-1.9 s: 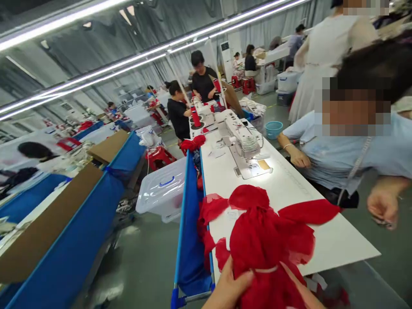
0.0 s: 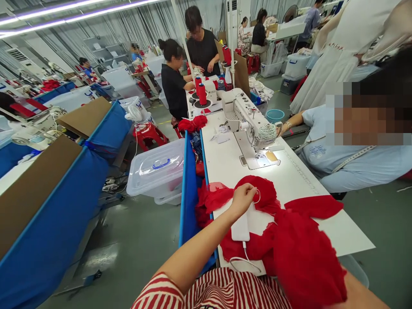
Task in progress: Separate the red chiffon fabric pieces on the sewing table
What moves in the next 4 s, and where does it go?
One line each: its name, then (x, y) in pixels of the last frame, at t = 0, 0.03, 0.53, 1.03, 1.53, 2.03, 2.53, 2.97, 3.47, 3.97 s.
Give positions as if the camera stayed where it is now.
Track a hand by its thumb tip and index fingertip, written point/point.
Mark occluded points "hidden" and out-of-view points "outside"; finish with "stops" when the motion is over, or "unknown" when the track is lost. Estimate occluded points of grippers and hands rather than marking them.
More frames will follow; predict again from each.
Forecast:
bundle of red chiffon pieces: (308, 257) (308, 256) (282, 239) (283, 238) (284, 238) (279, 237) (278, 235) (289, 239) (294, 252) (290, 243)
left hand: (255, 188)/(255, 195) (256, 188)/(256, 193) (261, 218)/(263, 214) (288, 232)/(259, 205) (260, 226)/(269, 205) (253, 228)/(260, 209) (251, 228)/(257, 215) (261, 222)/(265, 212) (264, 222)/(276, 228) (263, 228)/(277, 226)
right hand: (312, 284)/(303, 257) (312, 284)/(303, 257) (275, 233)/(292, 216) (296, 231)/(292, 221) (288, 246)/(287, 238) (275, 229)/(275, 233) (272, 236)/(276, 236) (326, 232)/(317, 225) (340, 239)/(310, 228) unknown

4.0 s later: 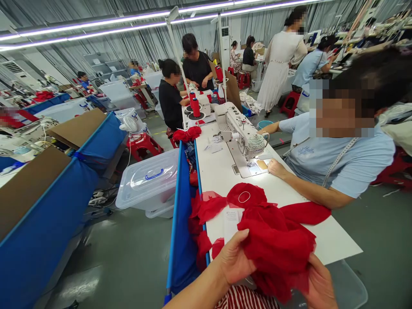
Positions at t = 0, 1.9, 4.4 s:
bundle of red chiffon pieces: (277, 247) (260, 241) (268, 228)
left hand: (251, 234)/(265, 231) (238, 209)/(236, 204) (260, 198)/(258, 207)

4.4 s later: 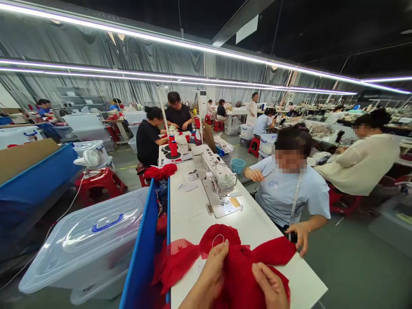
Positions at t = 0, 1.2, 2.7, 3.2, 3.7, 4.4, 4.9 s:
bundle of red chiffon pieces: (245, 279) (246, 307) stops
red chiffon piece: hidden (249, 220) hidden hidden outside hidden hidden
left hand: (232, 240)/(231, 252) (211, 279)/(213, 274) (212, 278)/(220, 276) (217, 263)/(225, 256) (201, 286)/(208, 281) (196, 294)/(204, 287) (224, 269)/(228, 269)

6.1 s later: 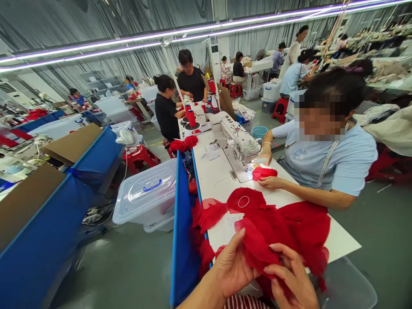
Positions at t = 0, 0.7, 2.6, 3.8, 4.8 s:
red chiffon piece: (259, 245) (256, 243) (244, 262) (244, 256) (238, 250)
left hand: (248, 232)/(261, 236) (238, 238)/(241, 231) (226, 228)/(234, 231) (233, 219)/(234, 220) (233, 217)/(234, 215)
right hand: (276, 274)/(265, 271) (277, 241)/(274, 240) (255, 220)/(251, 213) unknown

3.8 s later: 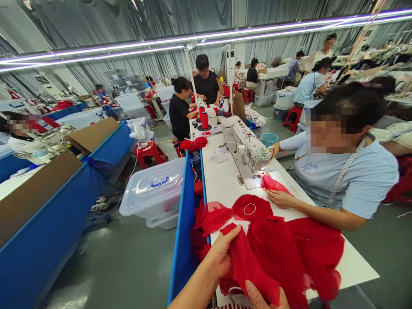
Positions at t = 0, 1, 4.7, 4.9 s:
red chiffon piece: (250, 266) (243, 259) (240, 271) (238, 268)
left hand: (241, 225)/(241, 226) (241, 224)/(241, 222) (234, 234)/(231, 244) (232, 233)/(229, 241)

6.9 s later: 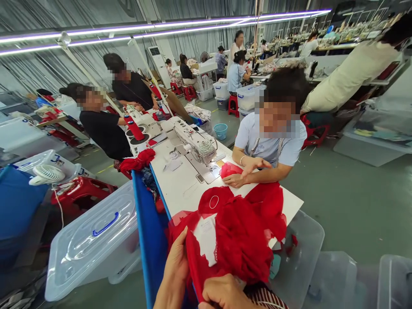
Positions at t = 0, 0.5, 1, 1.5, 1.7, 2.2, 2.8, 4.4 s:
red chiffon piece: (196, 268) (199, 268) (197, 282) (215, 277) (231, 278) (287, 251) (286, 220) hidden
small red chiffon piece: (230, 171) (230, 171) (230, 171) (230, 171) (230, 171) (230, 171) (230, 171) (241, 176)
right hand: outside/(214, 306) outside (208, 305)/(225, 305) (215, 286)/(211, 269) (244, 264)/(234, 261) (294, 221)/(292, 216) (283, 199)/(283, 196) unknown

